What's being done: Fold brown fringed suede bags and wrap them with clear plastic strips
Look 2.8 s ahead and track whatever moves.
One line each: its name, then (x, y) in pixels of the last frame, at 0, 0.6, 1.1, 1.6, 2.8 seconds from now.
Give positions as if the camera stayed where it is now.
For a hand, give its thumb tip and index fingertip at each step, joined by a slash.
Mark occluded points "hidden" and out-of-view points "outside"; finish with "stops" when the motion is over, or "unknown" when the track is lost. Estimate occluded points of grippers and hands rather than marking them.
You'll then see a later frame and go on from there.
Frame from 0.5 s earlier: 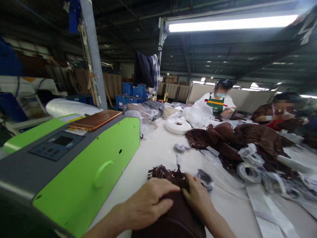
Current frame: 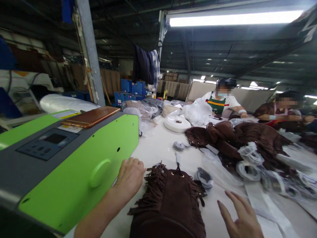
brown fringed suede bag: (169, 206) (172, 214) (173, 220) (174, 219) (176, 218)
left hand: (147, 170)/(144, 172) (172, 211)/(173, 206) outside/(170, 219) (161, 225)/(163, 230) outside/(167, 233)
right hand: (221, 204)/(223, 191) outside/(199, 222) outside/(190, 210) outside/(185, 232) outside

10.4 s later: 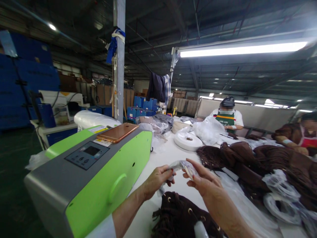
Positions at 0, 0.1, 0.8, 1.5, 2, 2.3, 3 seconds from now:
plastic-wrapped strap: (179, 167) (181, 167) (177, 175) (173, 173) (175, 179) (176, 183) (170, 174)
left hand: (175, 170)/(176, 176) (176, 171)/(177, 176) (176, 188)/(179, 188) (181, 183)/(177, 179) (180, 192)/(177, 186) (179, 197)/(175, 188) (167, 175)/(174, 173)
right hand: (194, 174)/(188, 161) (198, 173)/(188, 163) (180, 177)/(182, 177) (179, 181)/(174, 179) (179, 181)/(176, 170) (178, 187)/(176, 181) (169, 172)/(175, 172)

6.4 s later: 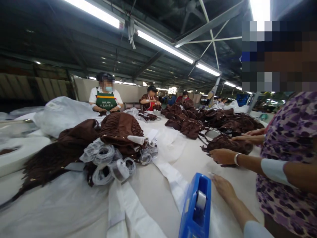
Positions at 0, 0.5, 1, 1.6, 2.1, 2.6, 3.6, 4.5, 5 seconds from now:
small white wrapping strip: (211, 175) outside hidden hidden hidden hidden hidden hidden hidden

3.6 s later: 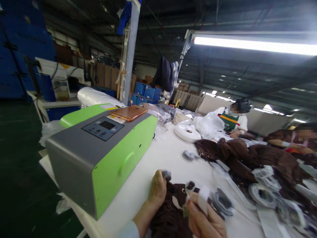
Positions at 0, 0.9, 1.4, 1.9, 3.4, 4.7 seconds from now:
plastic-wrapped strap: (166, 175) (164, 167) (162, 170) (163, 169) (166, 170) (170, 169)
small white wrapping strip: (203, 198) (175, 184) (166, 179) (168, 171) (167, 170) (172, 169)
left hand: (162, 175)/(165, 171) (165, 169)/(162, 170) (161, 172)/(160, 171) (162, 172)/(161, 170) (165, 173)/(161, 165) (172, 173)/(170, 171)

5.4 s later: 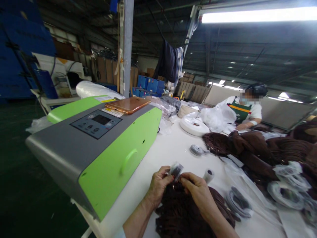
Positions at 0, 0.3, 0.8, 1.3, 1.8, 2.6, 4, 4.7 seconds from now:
small white wrapping strip: (177, 170) (177, 170) (178, 171) (179, 173) (178, 173) (177, 172) (177, 177) (177, 178)
left hand: (176, 178)/(175, 170) (176, 177)/(176, 171) (177, 177)/(177, 173) (177, 177)/(178, 174) (176, 178)/(177, 175) (176, 178)/(176, 176) (178, 183)/(179, 180) (180, 181)/(178, 180)
right hand: (180, 179)/(177, 180) (182, 178)/(179, 179) (181, 178)/(177, 178) (180, 180)/(176, 180) (180, 178)/(176, 183) (180, 175)/(177, 177) (181, 181)/(183, 181) (182, 181)/(182, 182)

